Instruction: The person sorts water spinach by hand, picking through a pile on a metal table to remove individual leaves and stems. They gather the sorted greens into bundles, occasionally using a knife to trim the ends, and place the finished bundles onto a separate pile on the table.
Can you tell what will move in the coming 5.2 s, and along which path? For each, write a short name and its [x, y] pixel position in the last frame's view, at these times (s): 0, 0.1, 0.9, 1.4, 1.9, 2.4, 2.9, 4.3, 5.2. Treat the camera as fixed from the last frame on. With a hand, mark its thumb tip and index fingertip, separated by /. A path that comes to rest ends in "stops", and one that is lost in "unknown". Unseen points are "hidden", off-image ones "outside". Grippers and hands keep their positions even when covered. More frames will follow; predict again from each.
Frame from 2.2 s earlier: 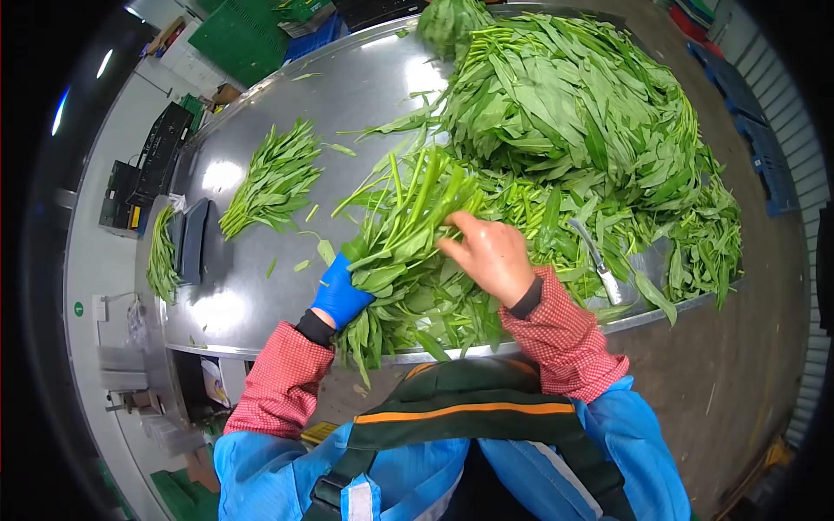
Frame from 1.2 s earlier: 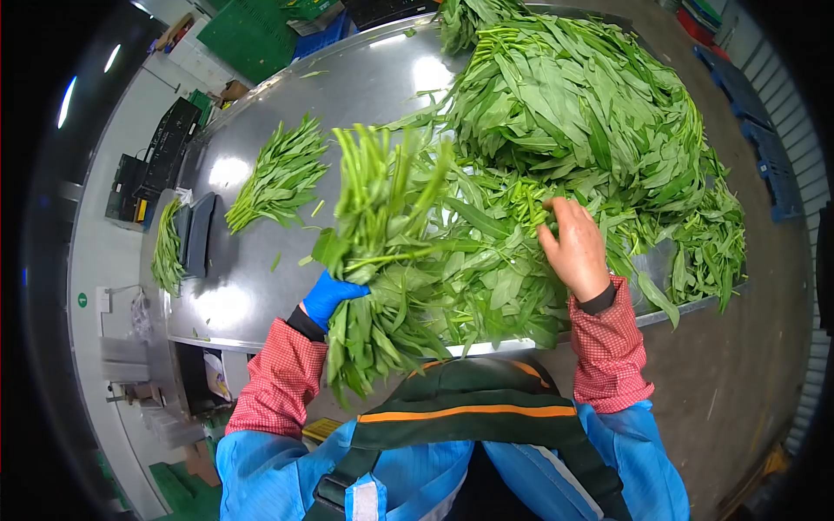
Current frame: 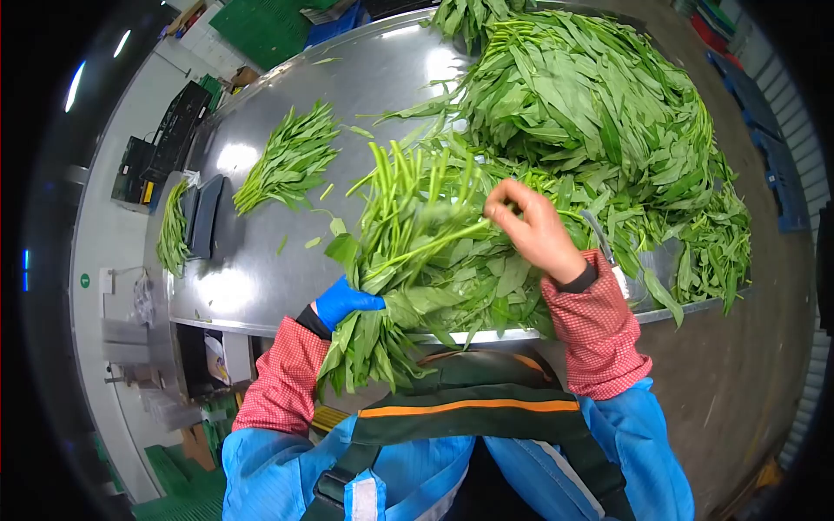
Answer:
bunch of water spinach: [391, 260] [398, 261] [404, 264] [408, 266] [414, 266] [433, 259] [408, 239] [432, 105] [402, 153]
right hand: [490, 207]/[492, 203] [511, 170]/[509, 174] [485, 199]/[480, 206] [480, 216]/[495, 173] [459, 222]/[470, 198] [580, 171]/[578, 180] [484, 249]/[481, 231] [463, 65]/[464, 36] [415, 88]/[417, 53]

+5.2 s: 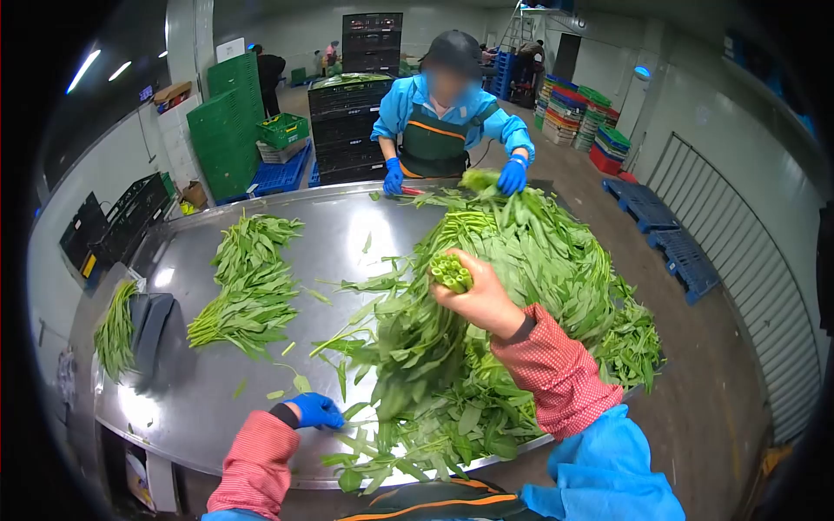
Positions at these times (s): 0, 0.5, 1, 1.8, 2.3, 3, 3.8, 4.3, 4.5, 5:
bunch of water spinach: [424, 332] [433, 322] [373, 373] [384, 397] [394, 404] [387, 425] [398, 421] [397, 420] [403, 420] [408, 416]
smaller bunch of water spinach: hidden hidden hidden hidden hidden [411, 392] [452, 401] stops
left hand: [342, 421]/[338, 422] [353, 435]/[345, 439] [354, 413]/[372, 412] [379, 444]/[394, 438] [390, 457]/[396, 447] [399, 457]/[405, 453] [404, 466]/[417, 460] [405, 463]/[409, 460] [417, 471]/[422, 467] [427, 464]/[427, 456]
right hand: [436, 288]/[436, 262] [443, 292]/[447, 265] [374, 440]/[362, 434] [412, 438]/[414, 447] [429, 435]/[427, 438] [426, 440]/[425, 442] [482, 442]/[503, 441] [427, 445]/[434, 450] [412, 482]/[416, 475] [430, 443]/[435, 446]

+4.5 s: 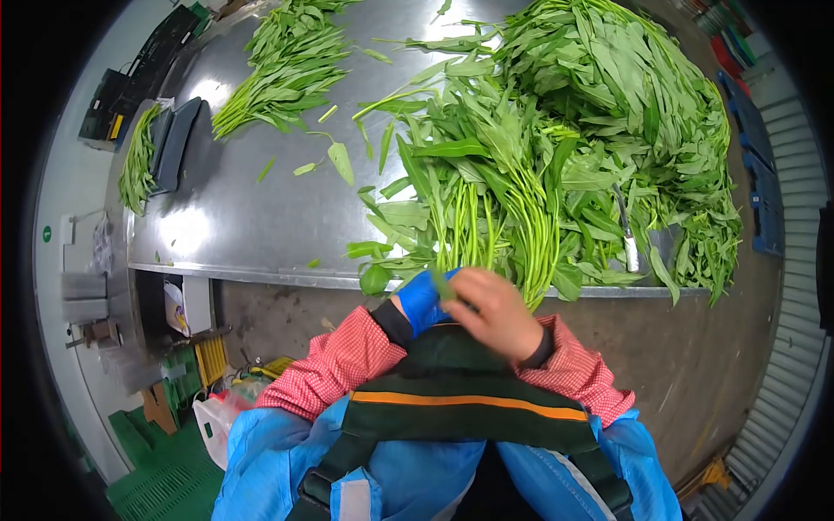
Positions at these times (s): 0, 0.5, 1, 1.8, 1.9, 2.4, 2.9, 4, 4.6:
bunch of water spinach: [459, 208] [464, 206] [472, 205] [461, 219] [459, 219] [452, 215] [456, 216] [450, 209] [441, 209]
left hand: [458, 287]/[467, 282] [473, 278]/[475, 266] [485, 296]/[485, 283] [446, 263]/[475, 263] [444, 266]/[472, 265] [441, 270]/[464, 266] [458, 293]/[467, 275] [448, 265]/[466, 273] [440, 268]/[453, 267]
right hand: [449, 305]/[458, 295] [490, 251]/[495, 258] [453, 301]/[458, 297] [485, 266]/[494, 256] [478, 260]/[488, 249] [458, 269]/[477, 261] [463, 279]/[475, 276] [466, 254]/[475, 263] [457, 275]/[463, 267]

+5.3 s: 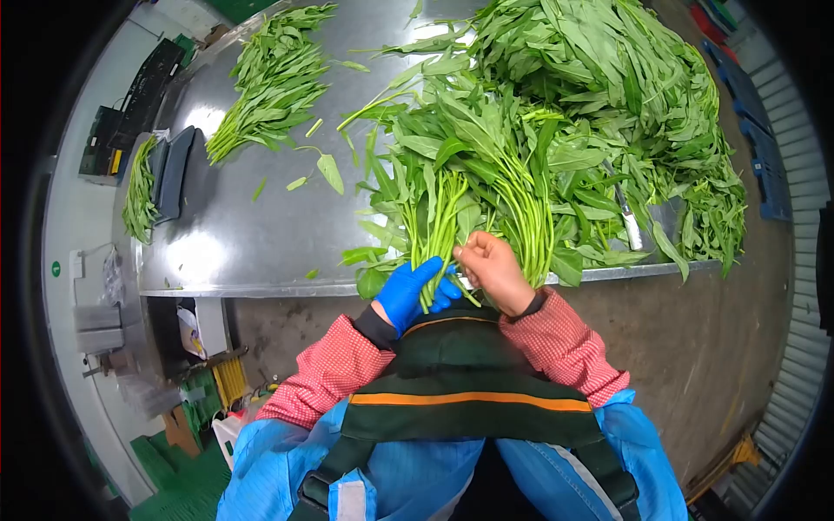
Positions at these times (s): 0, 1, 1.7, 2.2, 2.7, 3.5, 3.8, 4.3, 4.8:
bunch of water spinach: [429, 206] [443, 204] [443, 203] [450, 199] [448, 192] [452, 202] [455, 195] [448, 204] [448, 207]
left hand: [437, 259]/[452, 269] [452, 264]/[461, 263] [462, 281]/[468, 274] [462, 277]/[469, 275] [467, 265]/[479, 262] [486, 266]/[491, 257] [486, 259]/[499, 258] [468, 267]/[481, 267] [469, 267]/[482, 266]
right hand: [456, 247]/[465, 259] [437, 353]/[442, 344] [457, 247]/[467, 248] [441, 300]/[448, 295] [508, 234]/[518, 222] [597, 231]/[587, 230] [514, 249]/[532, 246] [494, 259]/[498, 257] [545, 252]/[563, 258]

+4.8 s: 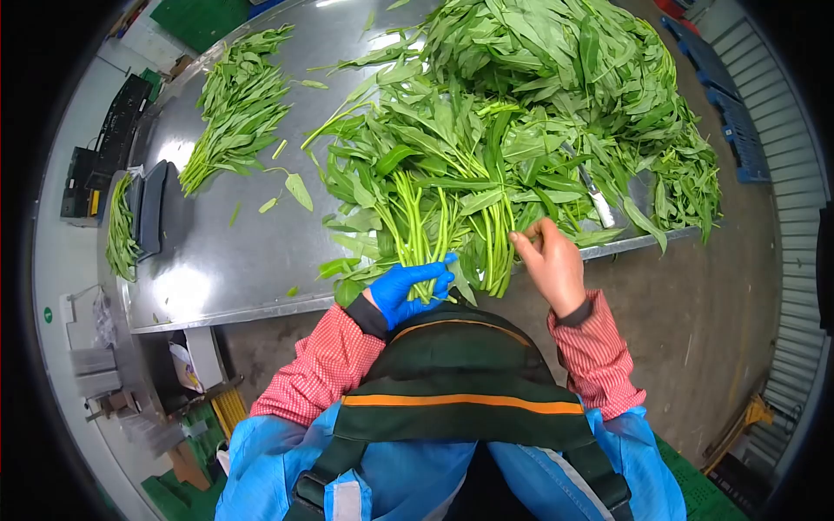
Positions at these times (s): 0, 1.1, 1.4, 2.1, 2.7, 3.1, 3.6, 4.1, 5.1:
bunch of water spinach: [410, 208] [412, 203] [380, 182] [401, 191] [400, 188] [359, 175] [385, 193] [386, 202] [375, 208]
smaller bunch of water spinach: [480, 193] [475, 176] [498, 160] hidden hidden hidden hidden hidden hidden
left hand: [437, 264]/[451, 262] [440, 266]/[450, 260] [407, 241]/[422, 231] [424, 259]/[434, 245] [425, 258]/[443, 248] [388, 235]/[400, 221] [416, 292]/[420, 271] [419, 279]/[425, 270] [402, 288]/[412, 277]
right hand: [510, 239]/[531, 243] [512, 262]/[531, 228] [557, 230]/[557, 195] [442, 255]/[447, 231] [499, 223]/[507, 222] [493, 209]/[499, 208] [420, 268]/[426, 264] [442, 207]/[444, 196] [431, 195]/[430, 194]

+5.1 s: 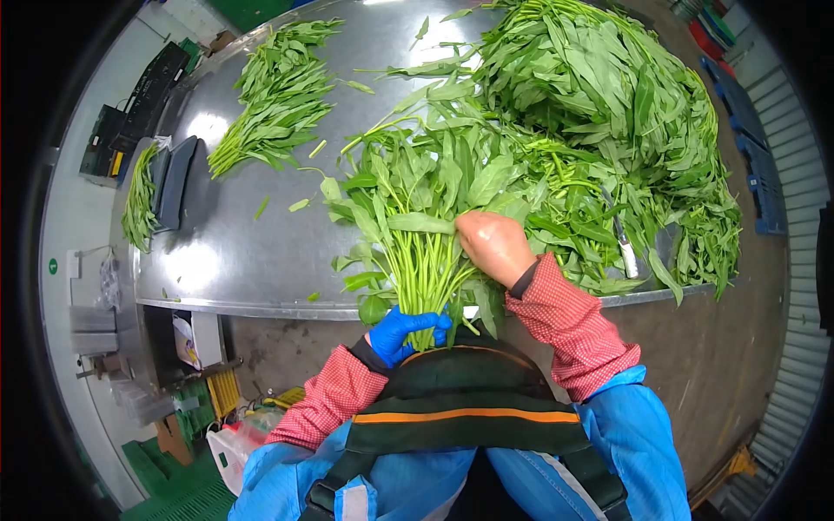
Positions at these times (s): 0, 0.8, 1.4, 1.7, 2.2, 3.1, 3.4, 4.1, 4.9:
bunch of water spinach: [417, 234] [408, 227] [389, 235] [388, 236] [365, 228] [364, 233] [376, 253] [340, 288] [265, 264]
left hand: [434, 319]/[444, 307] [400, 309]/[419, 294] [385, 318]/[398, 312] [381, 318]/[395, 305] [403, 295]/[409, 281] [394, 310]/[398, 291] [404, 349]/[404, 337] [313, 328]/[307, 319] [292, 295]/[291, 286]
right hand: [474, 229]/[474, 229] [439, 279]/[438, 273] [402, 298]/[409, 284] [441, 256]/[454, 260] [456, 274]/[460, 269] [417, 309]/[420, 305] [433, 264]/[425, 279] [360, 262]/[345, 256] [285, 205]/[281, 206]

